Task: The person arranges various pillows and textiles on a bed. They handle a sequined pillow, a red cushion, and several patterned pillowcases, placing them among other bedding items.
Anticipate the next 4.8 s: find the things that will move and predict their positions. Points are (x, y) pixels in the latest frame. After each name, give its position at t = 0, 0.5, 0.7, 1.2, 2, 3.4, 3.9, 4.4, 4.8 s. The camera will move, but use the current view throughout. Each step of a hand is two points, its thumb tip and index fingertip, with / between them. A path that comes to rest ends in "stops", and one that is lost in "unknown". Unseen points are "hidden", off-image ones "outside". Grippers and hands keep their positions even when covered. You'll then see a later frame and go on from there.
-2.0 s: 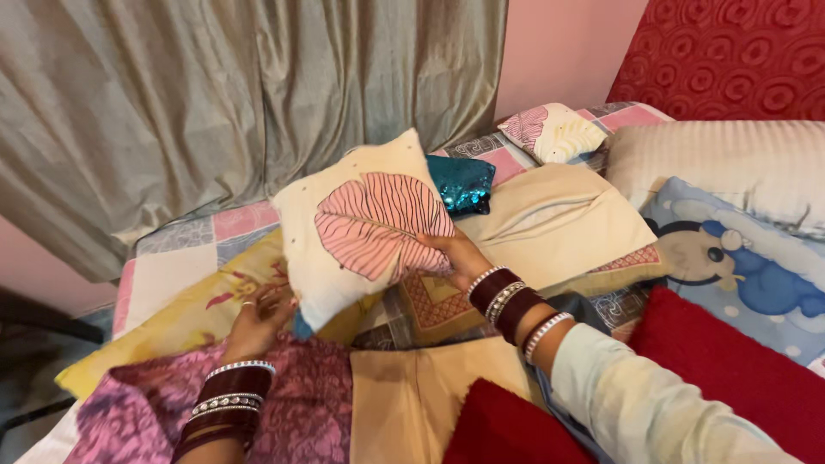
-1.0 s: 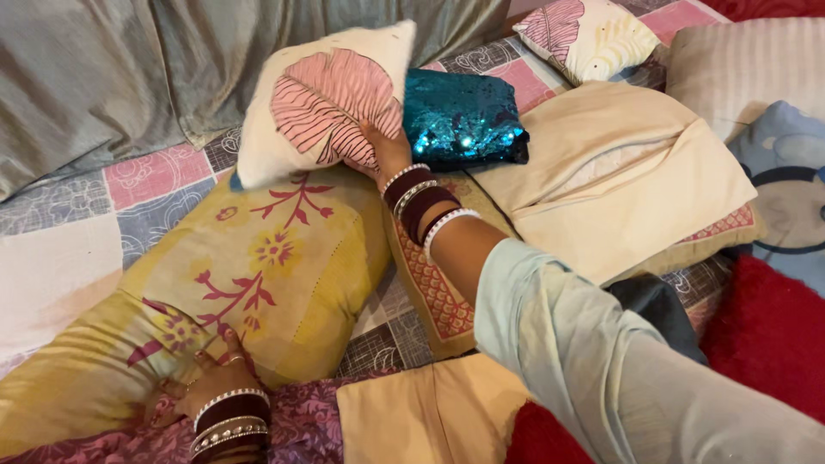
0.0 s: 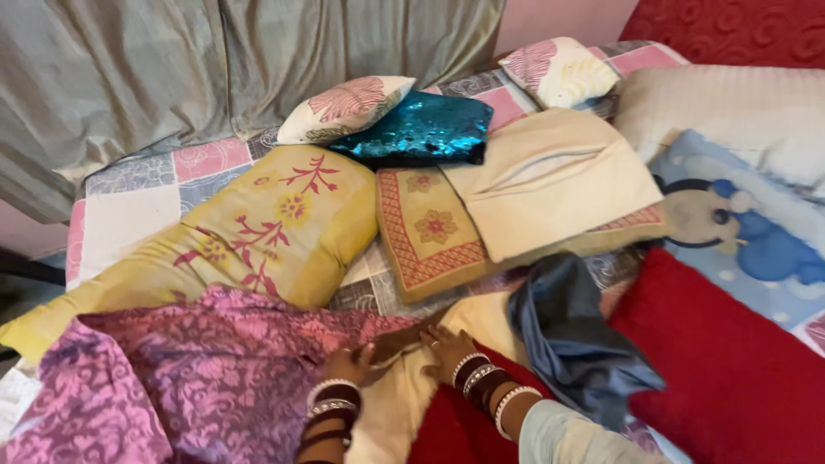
blue-grey satin pillowcase: (576, 342) (576, 342) (580, 330) (585, 360) (756, 330) (782, 186) outside (748, 183) (706, 166)
left hand: (372, 349)/(347, 334) (456, 428)/(408, 394) (461, 432)/(416, 398) (559, 362)/(545, 337) (670, 251)/(621, 245) (746, 175)/(643, 167) (774, 376)/(737, 317) outside (823, 179)/(822, 146)
right hand: (425, 371)/(427, 332) (532, 403)/(547, 372) (561, 395)/(570, 356) (585, 318)/(581, 314) outside outside outside outside outside

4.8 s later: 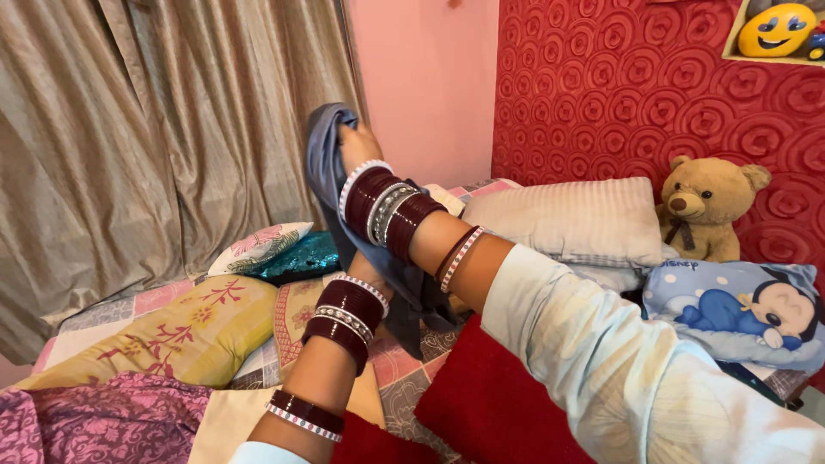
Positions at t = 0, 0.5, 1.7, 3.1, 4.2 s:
blue-grey satin pillowcase: (367, 238) (338, 280) (423, 285) (485, 331) (530, 327)
left hand: (399, 235)/(403, 220) (203, 225)/(193, 230) (317, 259)/(316, 258) (419, 410)/(394, 409) (501, 373)/(482, 350)
right hand: (343, 124)/(333, 126) (415, 184)/(412, 166) (501, 185)/(506, 187) (524, 346)/(539, 335) (501, 387)/(497, 361)

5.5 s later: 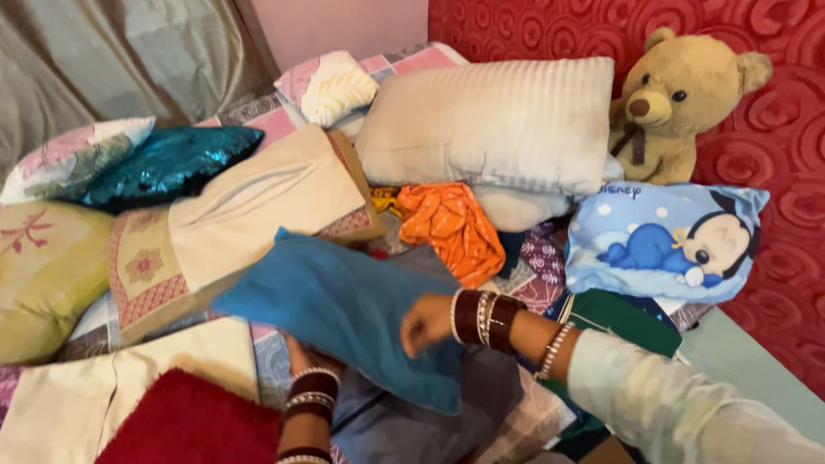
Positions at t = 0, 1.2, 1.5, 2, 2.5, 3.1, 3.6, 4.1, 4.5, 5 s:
blue Mickey Mouse pillow: (348, 316) (366, 297) (371, 266) (372, 268) (348, 239) (339, 241) (387, 324) (378, 326) (381, 322) (371, 304)
left hand: (279, 318)/(322, 302) (330, 261)/(330, 252) (308, 240)/(313, 242) (283, 248)/(284, 251) (330, 242)/(316, 213) (273, 254)/(295, 256) (342, 323)/(322, 301) (381, 375)/(334, 328) (378, 372)/(324, 329) (251, 313)/(271, 321)
right hand: (411, 353)/(407, 347) (383, 252)/(375, 237) (411, 214)/(401, 199) (412, 205)/(397, 192) (360, 217)/(362, 192) (367, 225)/(346, 196) (366, 343)/(353, 335) (444, 279)/(449, 263) (370, 312)/(366, 286) (434, 236)/(448, 225)

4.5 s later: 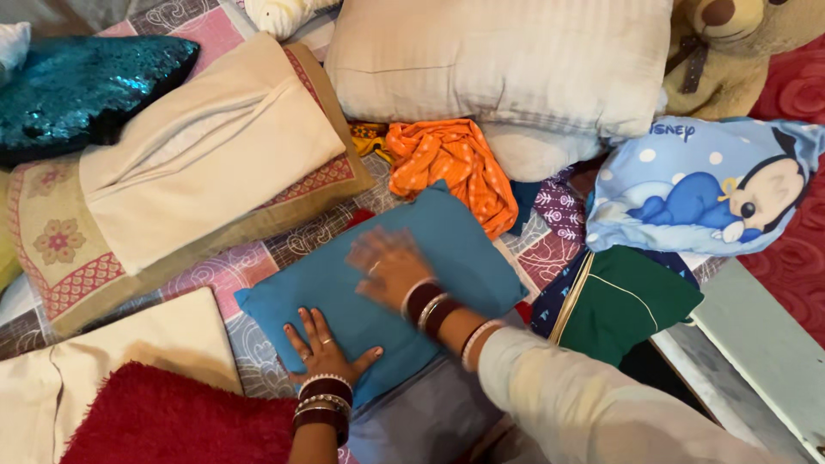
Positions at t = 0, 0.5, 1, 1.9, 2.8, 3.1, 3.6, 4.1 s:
blue Mickey Mouse pillow: (380, 296) (367, 280) (397, 304) (393, 293) (386, 297) (375, 299) (337, 273) (417, 271)
left hand: (381, 356)/(312, 309) (218, 305)/(246, 302) (314, 318)/(285, 307) (392, 351)/(334, 288) (395, 352)/(343, 295) (330, 266)/(254, 203) (222, 214)/(221, 164) (285, 161)/(295, 158)
right hand: (366, 286)/(358, 255) (441, 194)/(456, 175) (500, 241)/(488, 238) (333, 283)/(334, 260) (464, 268)/(498, 226) (426, 261)/(407, 193) (503, 130)/(514, 49) (485, 220)/(475, 191)

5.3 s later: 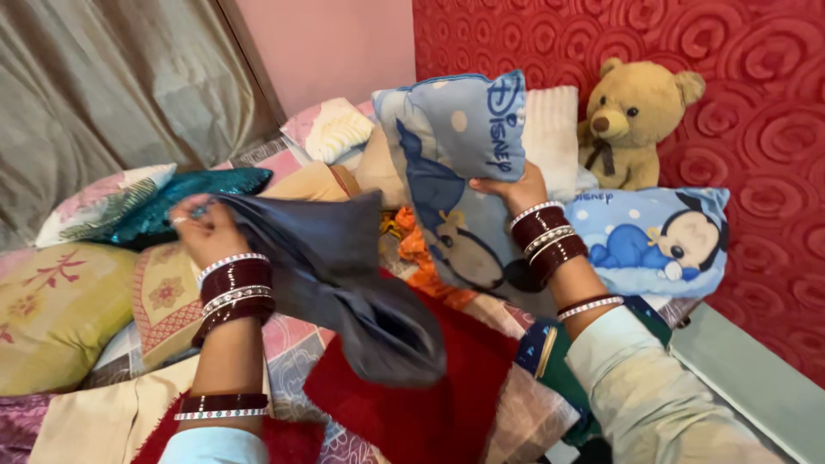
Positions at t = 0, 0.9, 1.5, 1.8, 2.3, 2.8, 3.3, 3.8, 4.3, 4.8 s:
blue-grey satin pillowcase: (333, 271) (290, 302) stops
blue Mickey Mouse pillow: (464, 187) (399, 350) (390, 349) (390, 349) (387, 342) (364, 348) (353, 293) (318, 234) (266, 257) (268, 269)
left hand: (238, 225)/(234, 220) (365, 345)/(336, 355) (378, 313)/(356, 292) (380, 313)/(362, 291) (372, 289)/(348, 275) (322, 287)/(334, 286) (230, 222)/(247, 213) (238, 235)/(241, 218) (285, 249)/(305, 238) (258, 242)/(275, 232)
right hand: (474, 187)/(480, 164) (405, 339)/(406, 310) (402, 337)/(394, 307) (396, 331)/(387, 303) (385, 283)/(392, 265) (354, 283)/(352, 270) (323, 204)/(324, 167) (329, 141)/(327, 114) (241, 220)/(242, 154) (252, 238)/(276, 191)

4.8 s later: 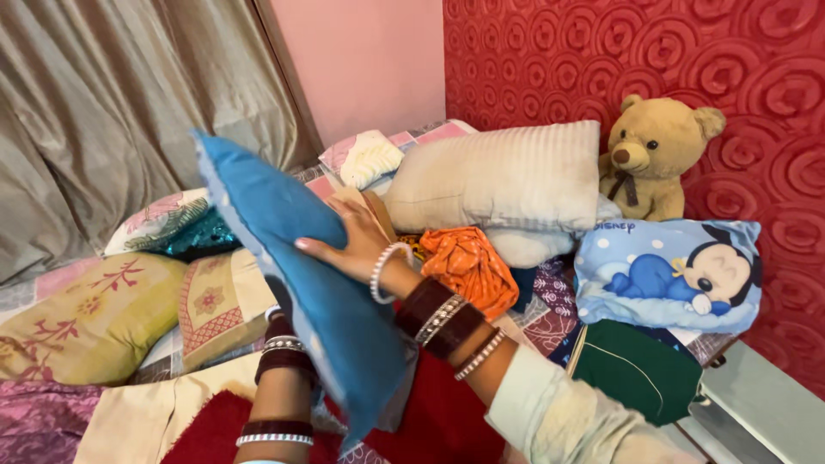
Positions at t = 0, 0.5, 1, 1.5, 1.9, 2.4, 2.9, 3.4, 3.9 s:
blue-grey satin pillowcase: (397, 393) (397, 393) (397, 393) (397, 393) (397, 393) (397, 393) (397, 393) (357, 400) (337, 343)
blue Mickey Mouse pillow: (309, 284) (337, 270) (345, 223) (324, 243) (349, 270) (393, 300) (363, 250) (401, 262) (421, 300)
left hand: (302, 258)/(317, 251) (293, 227)/(314, 220) (272, 221)/(276, 213) (305, 221)/(320, 229) (268, 216)/(282, 235) (384, 300)/(348, 263) (305, 247)/(329, 248) (338, 311)/(347, 318) (340, 346)/(324, 340)
right hand: (300, 254)/(322, 213) (328, 230)/(345, 232) (373, 189)/(370, 198) (348, 254)/(344, 203) (384, 196)/(376, 172) (397, 292)/(398, 273) (382, 271)/(395, 252) (442, 228)/(435, 228) (441, 262)/(445, 248)

